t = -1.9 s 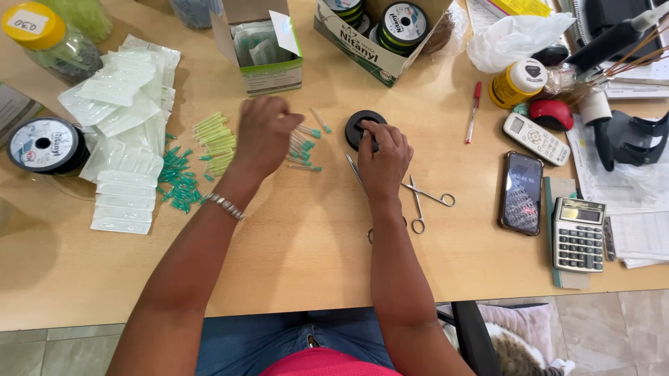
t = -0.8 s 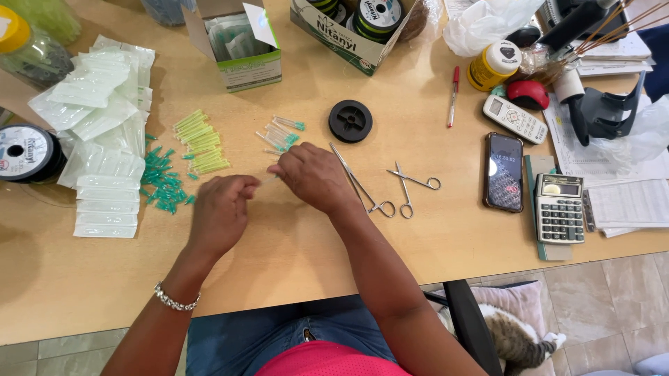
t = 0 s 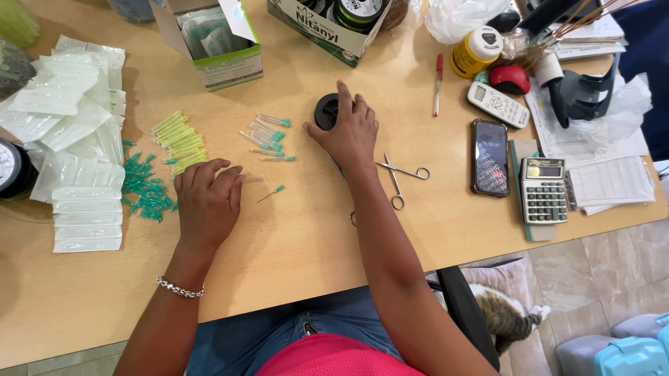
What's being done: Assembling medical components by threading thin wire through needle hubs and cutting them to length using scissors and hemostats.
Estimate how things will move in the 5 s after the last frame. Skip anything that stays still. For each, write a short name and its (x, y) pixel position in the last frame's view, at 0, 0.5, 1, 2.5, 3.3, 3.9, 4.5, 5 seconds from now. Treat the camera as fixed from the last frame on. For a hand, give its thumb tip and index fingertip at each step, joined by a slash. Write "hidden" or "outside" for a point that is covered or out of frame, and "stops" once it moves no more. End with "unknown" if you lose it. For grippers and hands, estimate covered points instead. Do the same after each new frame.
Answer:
black spool of green line: (332, 112) (331, 153) (331, 152) (352, 151) (334, 172) (341, 156) (348, 208) (353, 210)
left hand: (241, 175)/(237, 169) (267, 183)/(253, 151) (307, 186)/(302, 171) unknown
right hand: (307, 128)/(342, 84) (366, 141)/(319, 112) (382, 134)/(322, 108) (376, 139)/(340, 121) (337, 165)/(337, 141) (338, 167)/(341, 139) (328, 205)/(322, 190) (335, 194)/(329, 187)

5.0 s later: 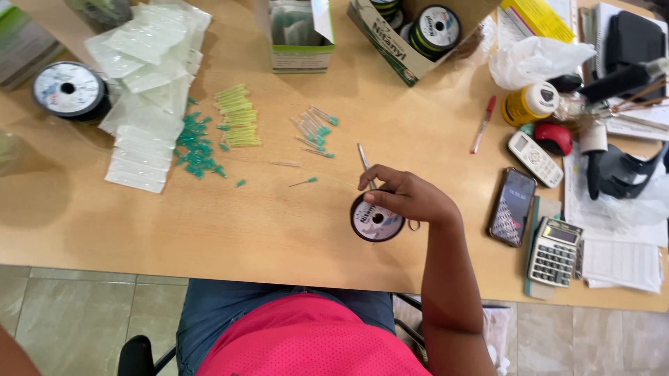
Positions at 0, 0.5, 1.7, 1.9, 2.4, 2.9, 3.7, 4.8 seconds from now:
black spool of green line: (377, 216) (389, 187) (394, 143) stops
small steel scissors: (414, 223) (414, 223) (414, 223) (425, 195) (429, 197) (378, 164) (438, 183) (438, 187)
needle with green hub: (305, 182) (305, 182) (305, 182) (305, 182) (305, 182) (305, 182) (305, 182) (288, 153)
right hand: (367, 198)/(363, 189) (379, 167)/(376, 162) (419, 177)/(433, 155) (425, 210)/(435, 194) (436, 217)/(440, 209) (381, 159)/(371, 173) (438, 203)/(442, 195) unknown

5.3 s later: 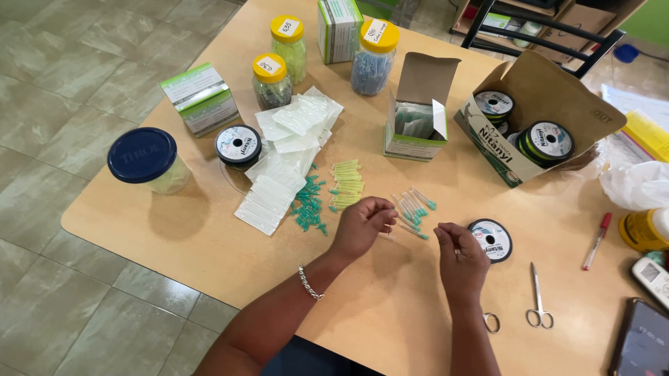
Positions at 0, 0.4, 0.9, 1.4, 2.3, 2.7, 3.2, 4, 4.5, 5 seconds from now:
needle with green hub: (383, 213) (396, 201) (383, 200) (390, 203) (398, 214) (397, 213) (397, 212) (396, 212) (397, 213) (387, 204)
left hand: (392, 213)/(392, 210) (406, 207)/(403, 196) (392, 204)/(391, 193) (395, 207)/(394, 196) (401, 211)/(394, 204) (402, 210)/(392, 206) (401, 210)/(392, 206) (401, 210)/(391, 206) (402, 211)/(392, 207) (394, 203)/(384, 199)
right hand: (436, 231)/(442, 228) (441, 232)/(443, 233) (422, 223)/(426, 222) (425, 230)/(428, 227) (428, 238)/(425, 237) (429, 238)/(426, 238) (427, 240)/(424, 240) (425, 240)/(423, 239) (423, 236)/(422, 235) (414, 234)/(427, 226)

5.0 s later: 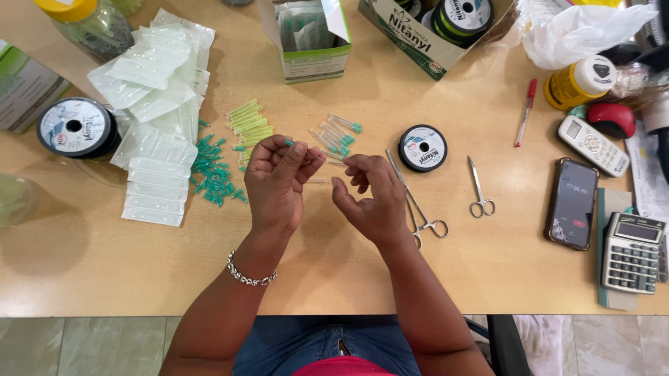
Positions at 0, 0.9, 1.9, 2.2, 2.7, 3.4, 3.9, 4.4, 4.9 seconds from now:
needle with green hub: (296, 146) (300, 144) (355, 188) (341, 170) (349, 180) stops
length of thin green line: (337, 160) (334, 162) (364, 166) (407, 142) (345, 216) (346, 215) (345, 223) (350, 230) (347, 225)
left hand: (302, 144)/(290, 141) (306, 144)/(294, 142) (357, 195)/(356, 177) (342, 176)/(342, 161) (351, 183)/(349, 170) stops
right hand: (335, 174)/(346, 161) (339, 172)/(343, 167) (379, 153)/(380, 155) (491, 130)/(486, 132) (373, 154)/(377, 154) (361, 163)/(362, 157) (382, 146)/(381, 142) (365, 157)/(365, 146) (360, 161)/(360, 159)

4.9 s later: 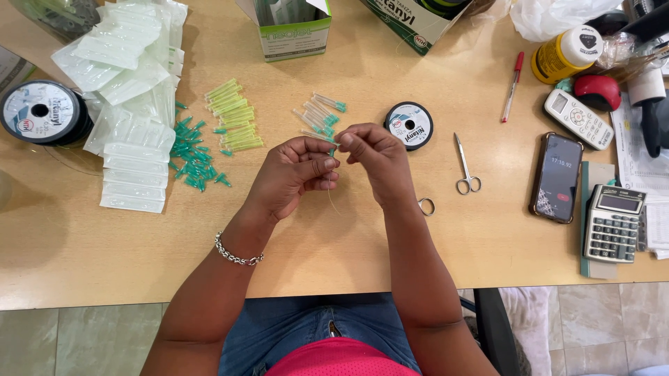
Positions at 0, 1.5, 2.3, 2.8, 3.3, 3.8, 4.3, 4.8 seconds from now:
long steel hemostat: (424, 205) (424, 205) (424, 205) (424, 205) (400, 198) (416, 205) (300, 179) (300, 165)
needle with green hub: (331, 157) (332, 157) (301, 142) (260, 117) (284, 121) (280, 118) (272, 113) (283, 113)
length of thin green line: (333, 204) (337, 151) (315, 160) hidden hidden hidden hidden hidden
left hand: (334, 163)/(332, 149) (334, 163)/(333, 150) (298, 135)/(295, 127) (265, 116)/(255, 115) (282, 122)/(271, 121) (280, 120)/(270, 119) (264, 114)/(253, 115) (277, 118)/(268, 114)
right hand: (344, 139)/(344, 137) (340, 140)/(339, 139) (335, 146)/(327, 137) (395, 205)/(401, 183) (409, 233)/(423, 205) (402, 247)/(425, 231) (298, 244)/(308, 214) (299, 222)/(310, 210)

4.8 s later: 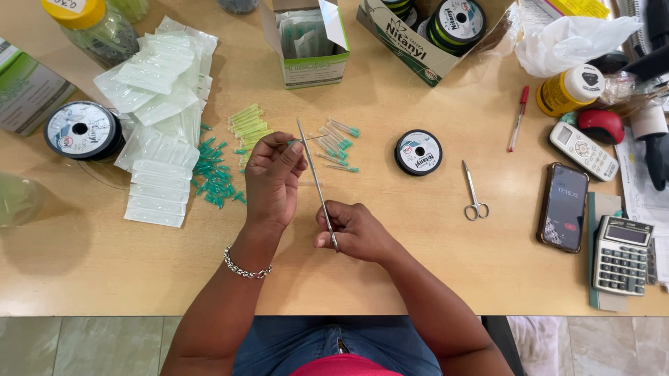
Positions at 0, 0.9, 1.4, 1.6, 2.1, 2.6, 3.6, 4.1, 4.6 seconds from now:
long steel hemostat: (318, 188) (324, 190) (324, 187) (322, 187) (321, 189) (320, 188) (325, 193) (344, 228) (355, 232)
needle with green hub: (303, 139) (310, 142) (311, 139) (310, 140) (309, 142) (308, 142) (308, 146) (290, 127) (337, 155)
left hand: (298, 144)/(290, 139) (298, 147)/(300, 144) (300, 147)/(301, 141) (299, 146)/(302, 142) (299, 146)/(300, 145) (298, 146)/(302, 146) (300, 148)/(306, 148) (280, 132)/(288, 129) (324, 158)/(332, 161)
right hand: (314, 242)/(324, 231) (325, 249)/(329, 237) (321, 242)/(332, 234) (319, 242)/(331, 234) (320, 247)/(330, 236) (318, 245)/(330, 238) (329, 255)/(329, 243) (380, 260)/(378, 236) (381, 226)/(368, 211)

